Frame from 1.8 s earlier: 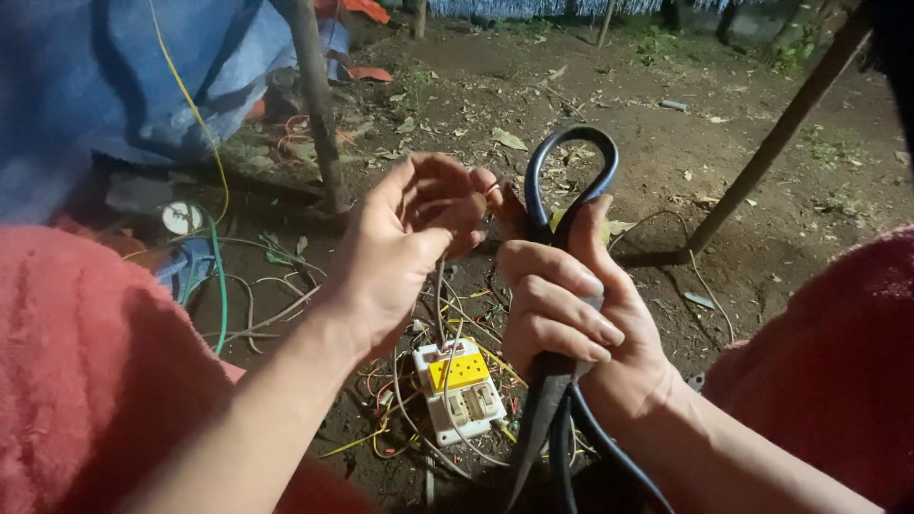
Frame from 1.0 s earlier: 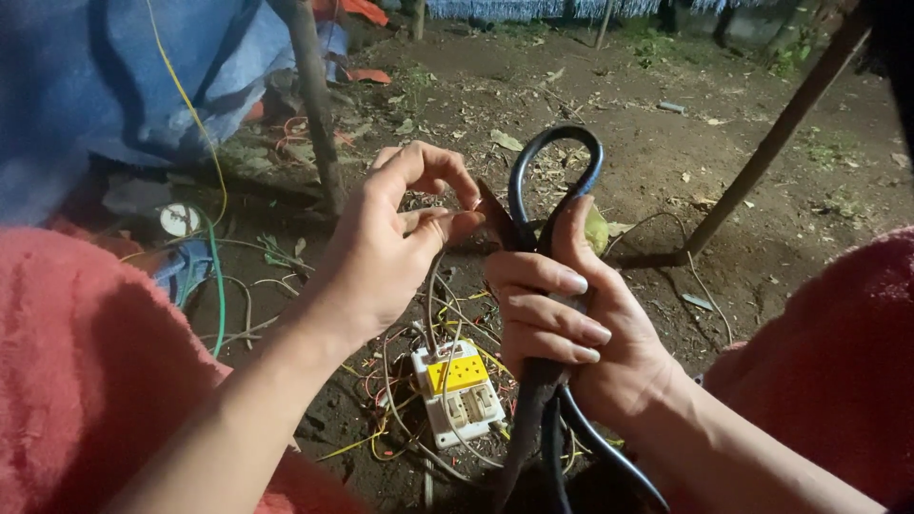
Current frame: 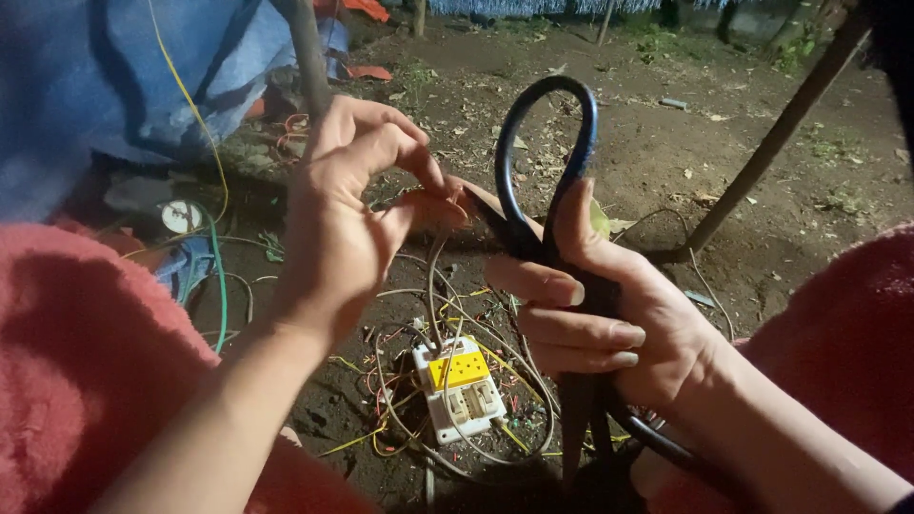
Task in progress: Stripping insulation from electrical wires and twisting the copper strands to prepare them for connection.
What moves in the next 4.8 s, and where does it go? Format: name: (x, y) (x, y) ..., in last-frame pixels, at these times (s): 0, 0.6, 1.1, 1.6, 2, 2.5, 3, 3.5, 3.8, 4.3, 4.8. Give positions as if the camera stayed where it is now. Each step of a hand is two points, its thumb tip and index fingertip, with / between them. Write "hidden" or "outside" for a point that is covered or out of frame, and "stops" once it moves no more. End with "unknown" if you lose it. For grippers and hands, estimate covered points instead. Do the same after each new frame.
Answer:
large black scissors: (574, 288) (573, 295) (570, 301) (573, 294) (582, 285) (600, 271) (587, 280) (553, 315) (541, 292) (544, 271) (555, 267)
grey electrical cable: (433, 264) (431, 267) (430, 268) (430, 272) (441, 267) (413, 288) (420, 264) (447, 305) (450, 304) (455, 322) (456, 340)
left hand: (456, 183)/(449, 166) (412, 141)/(418, 142) (451, 195)/(435, 183) (448, 174)/(431, 143) (451, 174)/(441, 174) (453, 225)/(465, 209) (436, 218)/(447, 210) (496, 233)/(490, 266) (492, 232)/(492, 248) (518, 269)/(504, 265) (524, 251)/(509, 270)
right hand: (583, 188)/(477, 180) (573, 197)/(453, 196) (568, 201)/(450, 191) (564, 188)/(463, 193) (578, 179)/(469, 171) (616, 154)/(494, 147) (592, 179)/(488, 169) (507, 243)/(506, 263) (492, 258)/(474, 212) (486, 282)/(485, 201) (497, 271)/(498, 198)

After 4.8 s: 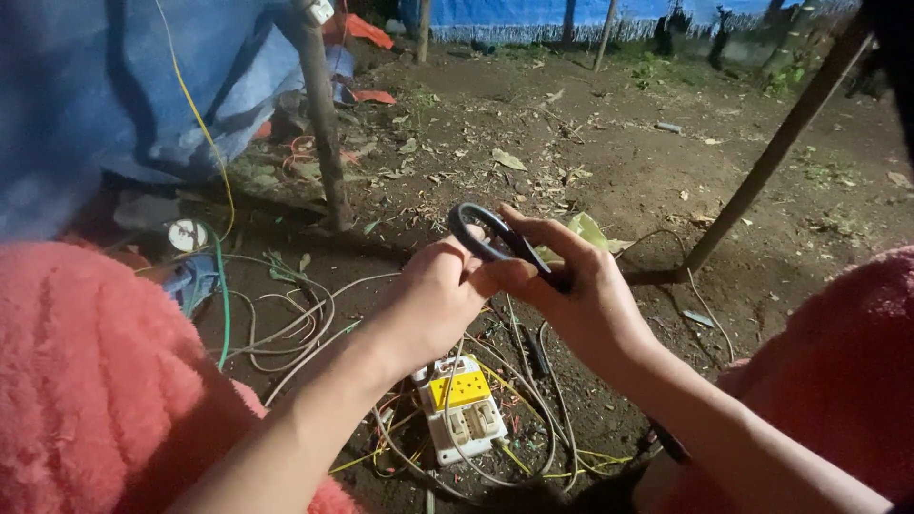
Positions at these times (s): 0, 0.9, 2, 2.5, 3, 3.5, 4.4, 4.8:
large black scissors: (554, 280) (562, 269) (601, 267) (606, 278) (588, 276) (581, 278) (618, 267) (547, 298)
grey electrical cable: (460, 350) (451, 380) (458, 351) (471, 373) (428, 343) (408, 356) (407, 310) (424, 345)
left hand: (525, 264)/(511, 282) (503, 247)/(487, 287) (500, 240)/(508, 281) (511, 250)/(486, 270) (450, 239)/(459, 241) (450, 253)/(447, 242) (408, 197)/(428, 206) (442, 227)/(444, 224)
right hand: (499, 283)/(500, 214) (508, 256)/(527, 196) (572, 211)/(529, 185) (580, 213)/(578, 199) (631, 158)/(506, 226) (586, 198)/(490, 188) (626, 177)/(561, 170) (525, 257)/(494, 165)

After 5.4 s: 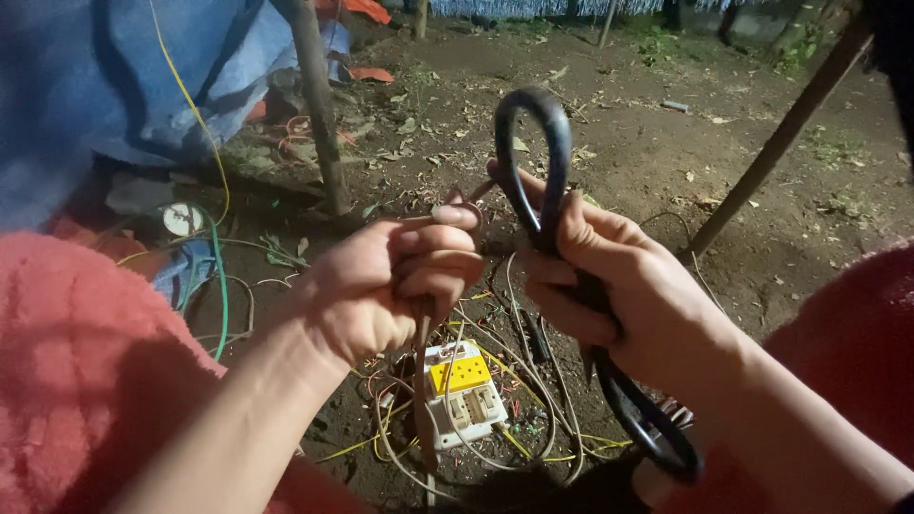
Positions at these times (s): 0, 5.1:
grey electrical cable: (421, 336) (333, 342)
left hand: (450, 221)/(420, 215) (312, 500)/(349, 450)

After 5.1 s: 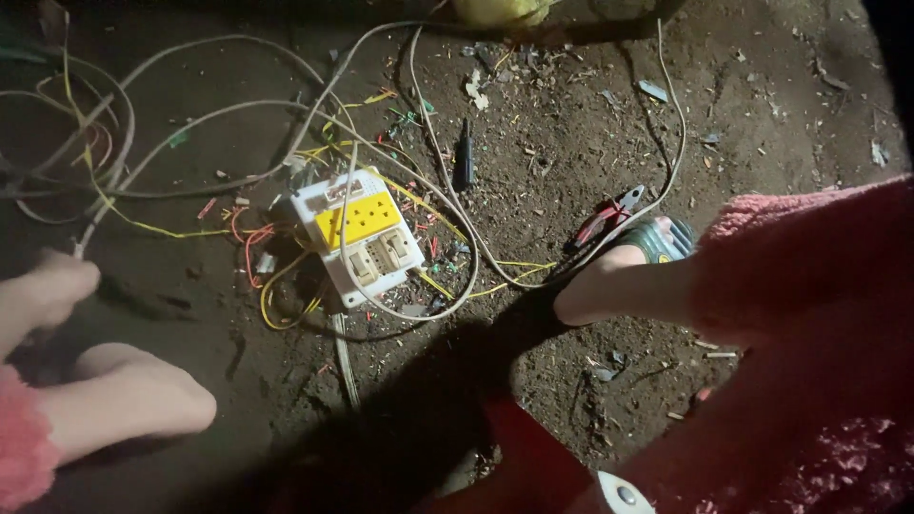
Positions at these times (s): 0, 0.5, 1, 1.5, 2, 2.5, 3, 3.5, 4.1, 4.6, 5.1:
large black scissors: hidden hidden hidden (725, 274) (497, 274) (431, 280) (374, 198) (490, 128) (429, 294) outside outside
grey electrical cable: (94, 228) (112, 242) (243, 169) (233, 420) (236, 416) (236, 428) (64, 420) (210, 488) (101, 235) (115, 237) (126, 243)
left hand: (138, 459)/(177, 392) (41, 225)/(80, 256) (208, 199)/(242, 217) (196, 320)/(349, 271) (115, 87)/(343, 227) (334, 192)/(352, 275) unknown

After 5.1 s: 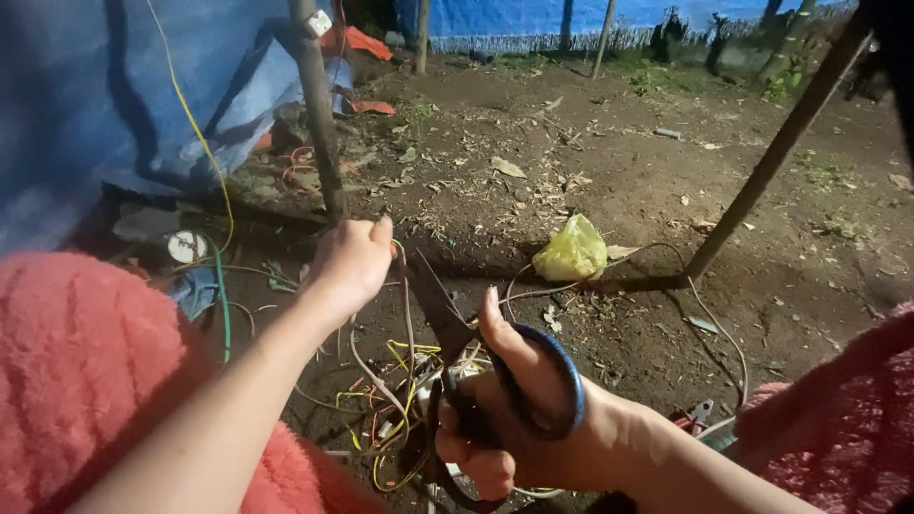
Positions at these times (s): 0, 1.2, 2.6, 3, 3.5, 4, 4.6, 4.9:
large black scissors: (468, 350) (486, 330) (499, 320) (500, 307) (504, 330) (499, 338) (508, 307) (507, 333)
grey electrical cable: (407, 307) (450, 335) (457, 324) (406, 373) (406, 408) (406, 401) (416, 374) (454, 359)
left hand: (381, 219)/(385, 264) (451, 246)/(446, 292) (459, 249)/(464, 285) (477, 271)/(475, 308) (475, 322)/(478, 336) (482, 317)/(464, 334) (477, 268)/(482, 301) (479, 283)/(480, 322)
right hand: (489, 300)/(457, 439) (518, 272)/(466, 413) (523, 275)/(481, 379) (544, 255)/(461, 370) (545, 279)/(469, 393) (549, 291)/(442, 389) (562, 261)/(468, 328) (542, 283)/(489, 377)

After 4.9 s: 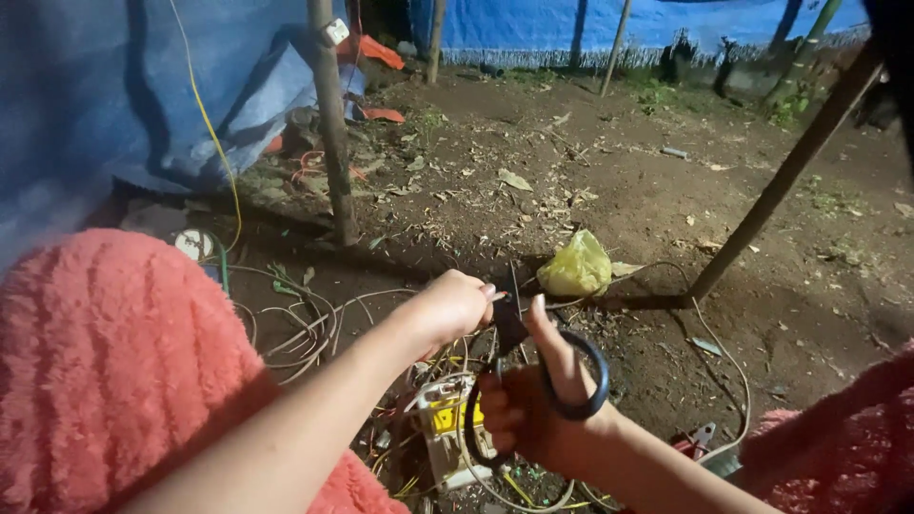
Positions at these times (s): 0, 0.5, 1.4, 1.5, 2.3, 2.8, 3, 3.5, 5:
large black scissors: (514, 340) (503, 357) (513, 337) (520, 342) (540, 337) (519, 349) (509, 346) (477, 351) (506, 328)
grey electrical cable: (460, 364) (407, 416) (461, 359) (461, 360) (474, 316) (454, 305) (450, 288) (437, 269) (406, 372)
left hand: (487, 289)/(486, 328) (478, 307)/(485, 319) (490, 275)/(484, 305) (488, 275)/(486, 303) (474, 272)/(484, 263) (433, 256)/(425, 257) (380, 250)/(384, 250) (420, 240)/(411, 249) (471, 272)/(474, 279)
right hand: (552, 292)/(495, 383) (541, 304)/(464, 433) (544, 291)/(501, 389) (547, 299)/(530, 380) (519, 339)/(516, 358) (503, 348)/(493, 388) (490, 338)/(489, 411) (473, 341)/(471, 467) (528, 287)/(475, 393)

